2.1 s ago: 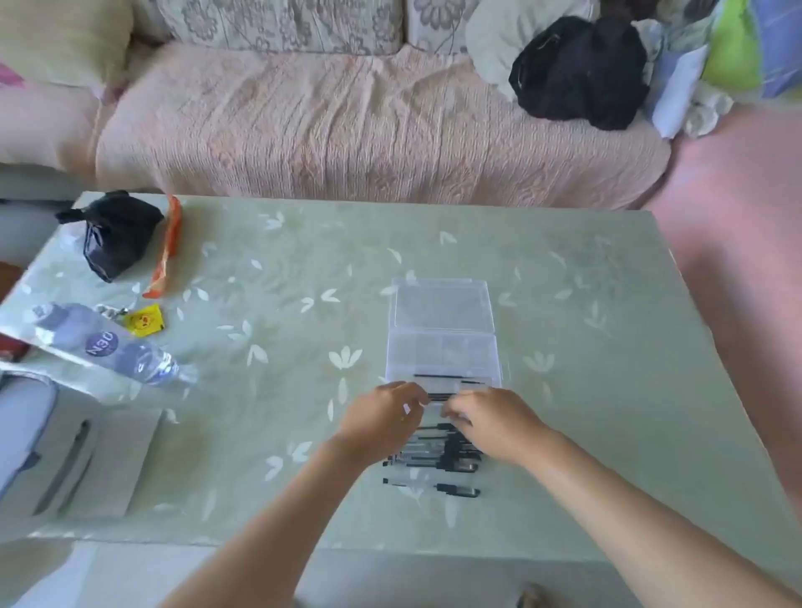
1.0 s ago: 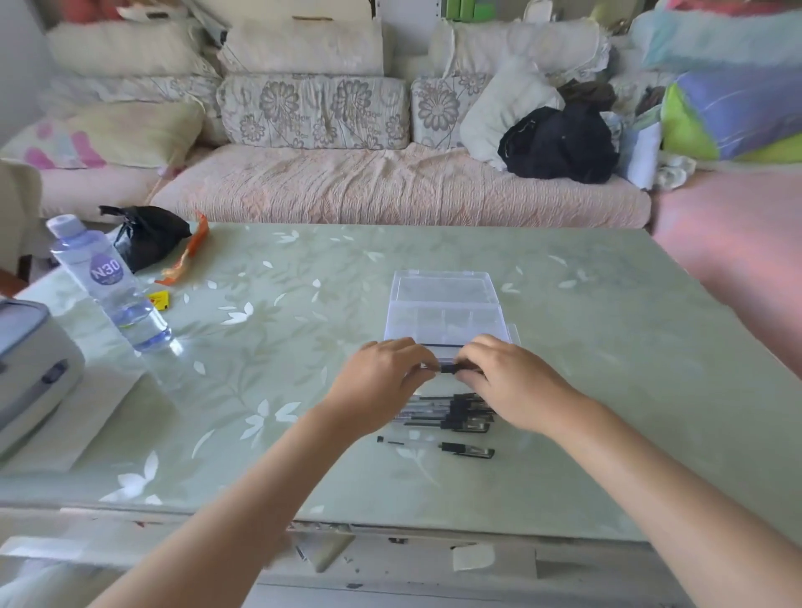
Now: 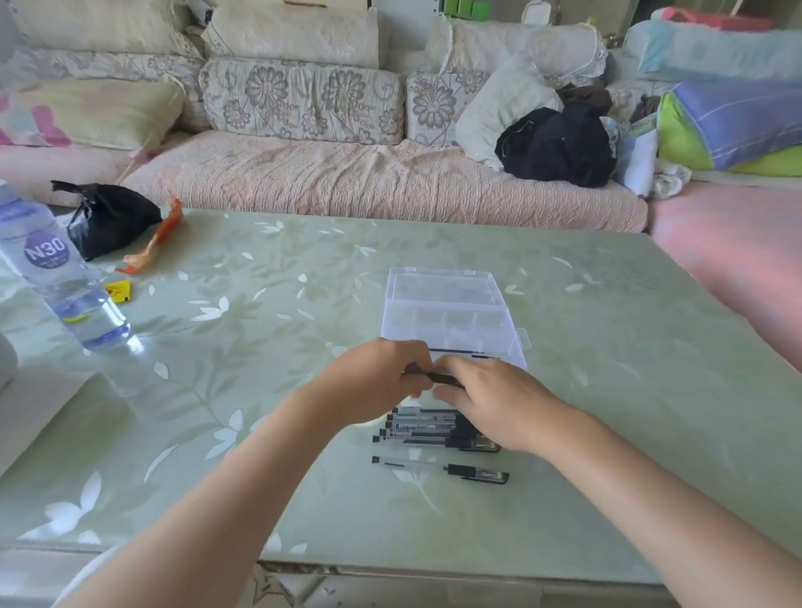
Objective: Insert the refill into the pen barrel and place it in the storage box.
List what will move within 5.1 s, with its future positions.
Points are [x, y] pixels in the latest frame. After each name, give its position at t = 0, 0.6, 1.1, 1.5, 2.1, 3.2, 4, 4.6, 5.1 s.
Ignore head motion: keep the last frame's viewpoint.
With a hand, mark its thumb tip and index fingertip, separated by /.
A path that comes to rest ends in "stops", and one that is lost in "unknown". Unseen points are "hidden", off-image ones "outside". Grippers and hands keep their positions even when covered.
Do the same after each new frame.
clear gel pen with black grip: [424, 374] [431, 383] [443, 378] [439, 376] [440, 378] [440, 368] [427, 382] [446, 383] [422, 373]
left hand: [426, 376]/[427, 379] [443, 388]/[446, 379] [453, 382]/[455, 376] [436, 382]/[441, 376] [425, 380]/[434, 374] [418, 368]/[422, 368] [385, 368]/[387, 388] [438, 382]/[447, 382] [430, 380]/[421, 381]
right hand: [434, 382]/[437, 376] [533, 415]/[518, 394] [484, 379]/[474, 367] [470, 376]/[469, 382] [469, 378]/[471, 378] [478, 375]/[488, 377] [466, 388]/[473, 390] [456, 383]/[456, 386] [471, 372]/[472, 378]

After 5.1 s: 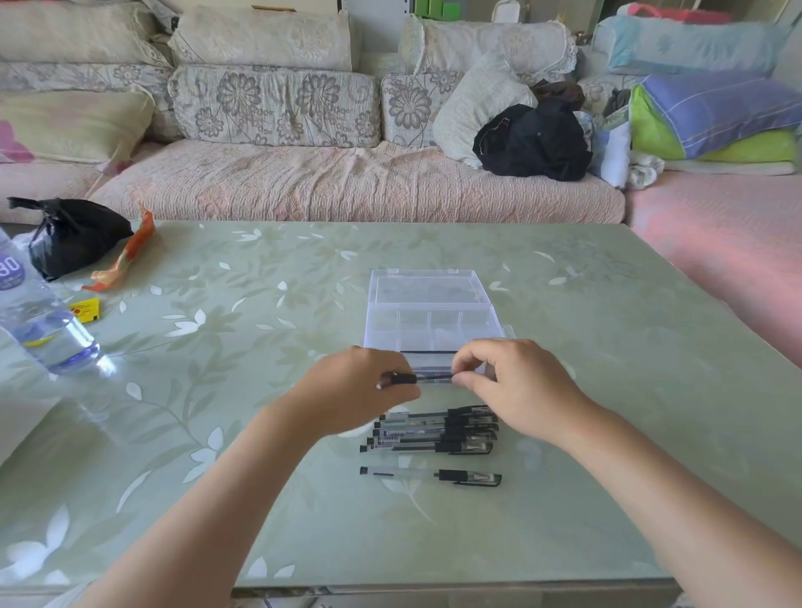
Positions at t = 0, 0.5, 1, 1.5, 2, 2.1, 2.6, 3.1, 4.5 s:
clear gel pen with black grip: [407, 377] [386, 359] [400, 374] [424, 395] [381, 343] [373, 339] [375, 340] [377, 336] [391, 368]
black pen refill: hidden [435, 377] [433, 376] [444, 403] stops
small metal pen tip: hidden hidden hidden [512, 405] [528, 422] stops
left hand: [416, 385]/[407, 386] [399, 366]/[401, 353] [412, 370]/[414, 371] [432, 388]/[436, 385] [387, 342]/[393, 342] [378, 338]/[385, 337] [377, 332]/[383, 332] [392, 330]/[390, 333] [405, 371]/[432, 355]
right hand: [457, 374]/[459, 380] [466, 372]/[471, 379] [501, 365]/[502, 366] [522, 419]/[511, 410] [476, 330]/[458, 332] [464, 330]/[445, 335] [481, 348]/[466, 344] [458, 336]/[452, 342] [470, 363]/[453, 360]

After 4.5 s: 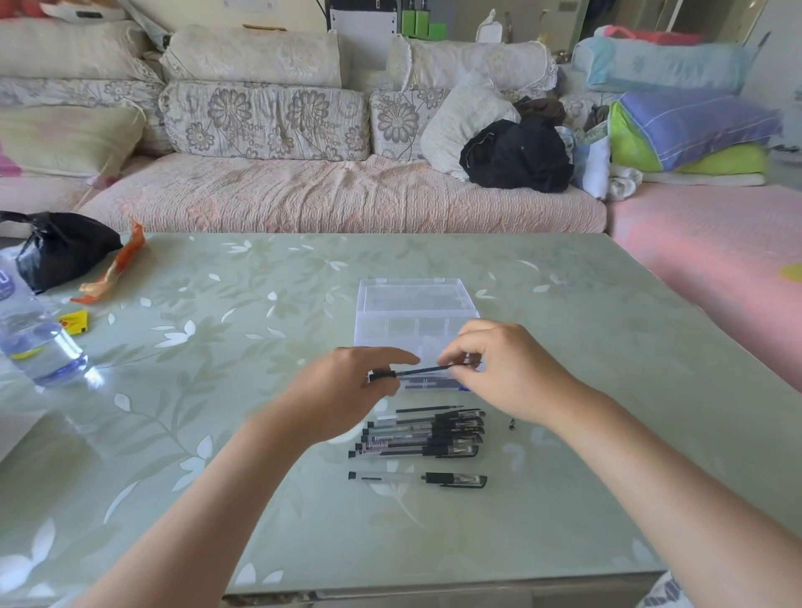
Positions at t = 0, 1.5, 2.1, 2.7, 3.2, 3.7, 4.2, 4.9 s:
clear gel pen with black grip: [378, 374] [413, 401] [406, 397] [403, 391] [397, 385] stops
small metal pen tip: [511, 424] [512, 424] [453, 388] [428, 388] stops
left hand: [392, 376]/[418, 361] [428, 403]/[439, 399] [421, 398]/[434, 394] [420, 397]/[423, 394] [409, 389]/[414, 397] stops
right hand: [454, 368]/[439, 365] [520, 424]/[504, 418] [456, 397]/[454, 390] [430, 392]/[430, 387] [416, 381]/[425, 392] [414, 391]/[426, 389] [421, 393]/[429, 388] [421, 392]/[431, 394]

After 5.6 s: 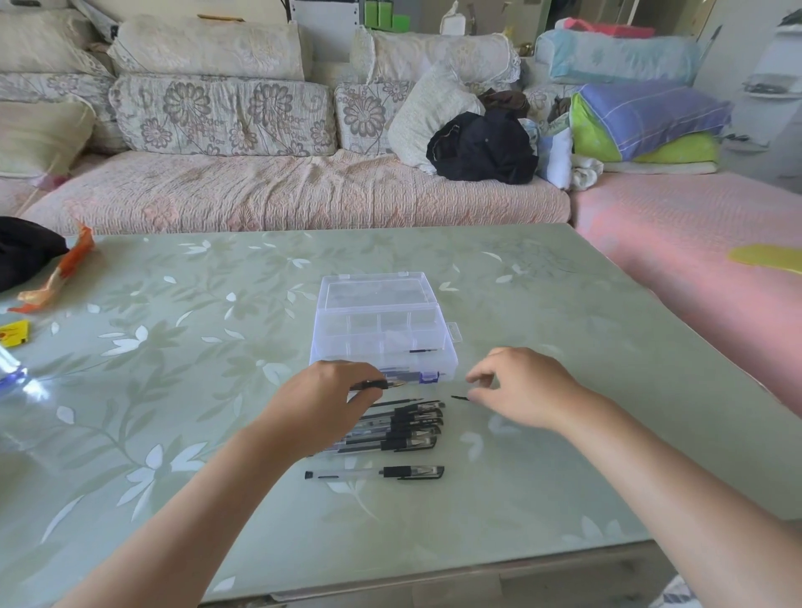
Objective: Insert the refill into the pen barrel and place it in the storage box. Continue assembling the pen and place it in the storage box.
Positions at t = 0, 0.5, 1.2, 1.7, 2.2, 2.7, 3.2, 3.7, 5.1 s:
clear gel pen with black grip: [368, 385] [363, 384] [355, 375] [350, 356] [375, 307] [363, 330] [366, 347] stops
clear gel pen with black grip: hidden hidden hidden hidden hidden hidden hidden [381, 410] [375, 379]
clear pen cap with black clip: [466, 397] [425, 382] [394, 370] [376, 356] [416, 301] hidden hidden hidden hidden
left hand: [376, 384]/[385, 382] [369, 386]/[378, 384] [350, 382]/[361, 383] [349, 359]/[363, 352] [317, 353]/[310, 321] [322, 357]/[319, 330] [326, 351]/[324, 320] [361, 408]/[371, 413] [371, 379]/[374, 381]
right hand: [470, 388]/[465, 379] [419, 387]/[418, 379] [377, 376]/[376, 374] [370, 358]/[366, 358] [411, 310]/[403, 306] [394, 320]/[383, 326] [395, 322]/[373, 324] [416, 404]/[403, 410] [394, 377]/[402, 381]

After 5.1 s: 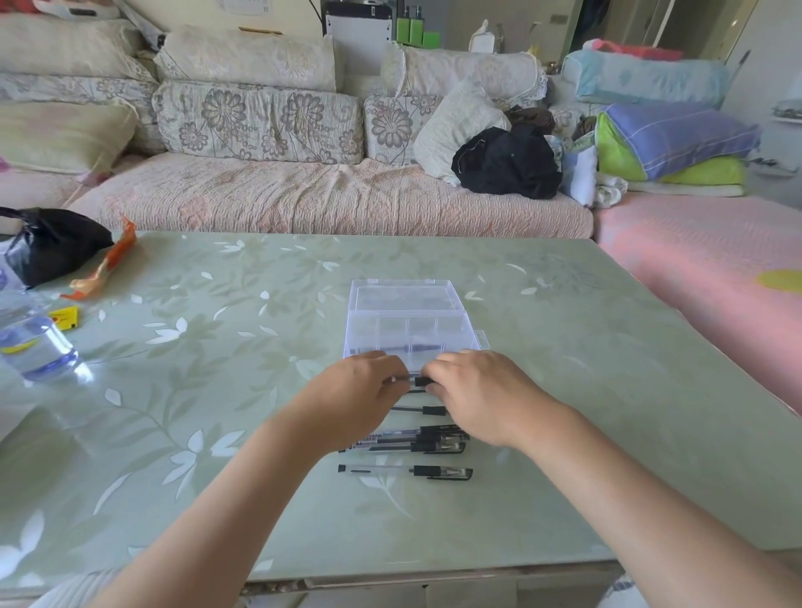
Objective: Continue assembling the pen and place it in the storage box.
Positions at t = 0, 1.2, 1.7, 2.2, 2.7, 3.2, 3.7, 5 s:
clear gel pen with black grip: [409, 379] [399, 390] [406, 383] [402, 386] [404, 385] [399, 387] [332, 384] [397, 406]
clear pen cap with black clip: [436, 380] [485, 405] hidden hidden hidden hidden hidden hidden
left hand: [405, 378]/[407, 381] [403, 387]/[403, 386] [405, 389]/[412, 381] [391, 377]/[397, 386] [402, 378]/[400, 380] [401, 386]/[399, 379] [339, 399]/[336, 390] [399, 409]/[398, 407]
right hand: [428, 377]/[433, 383] [496, 406]/[466, 385] [437, 377]/[434, 385] [426, 375]/[423, 377] [426, 378]/[429, 378] [425, 386]/[430, 383] [450, 380]/[449, 388] [481, 428]/[479, 422]

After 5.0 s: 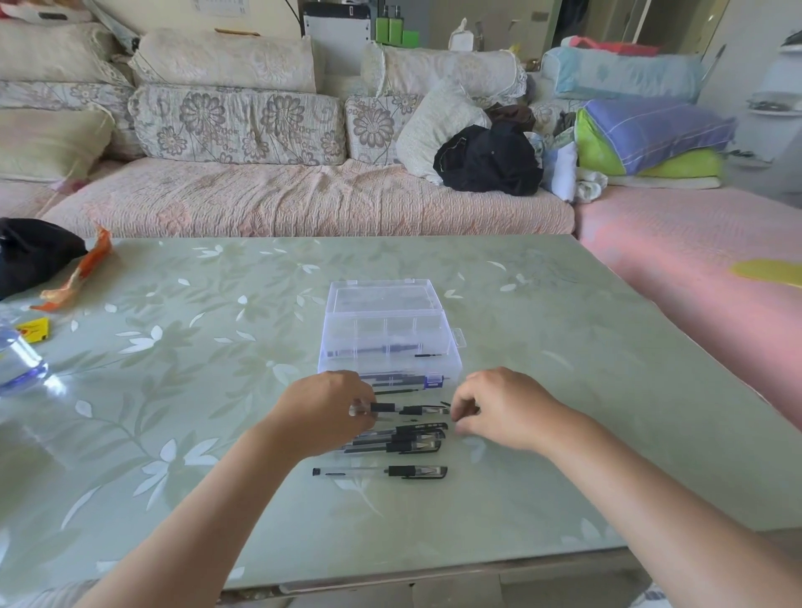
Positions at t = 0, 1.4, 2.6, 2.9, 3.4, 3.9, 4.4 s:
clear gel pen with black grip: [372, 407] [349, 362] [339, 368] [338, 370] [351, 379] [367, 398] [381, 407]
clear refill with little ink: [424, 355] [421, 364] [396, 357] [390, 365] [383, 377] hidden hidden
left hand: [374, 410]/[373, 408] [358, 358]/[353, 362] [343, 367]/[377, 358] [337, 369]/[368, 369] [352, 379]/[384, 378] [371, 401]/[399, 385] [386, 409]/[410, 409]
right hand: [456, 425]/[454, 420] [434, 356]/[426, 364] [413, 351]/[409, 355] [408, 370]/[406, 358] [400, 378]/[400, 374] [432, 400]/[426, 391] [460, 431]/[449, 425]

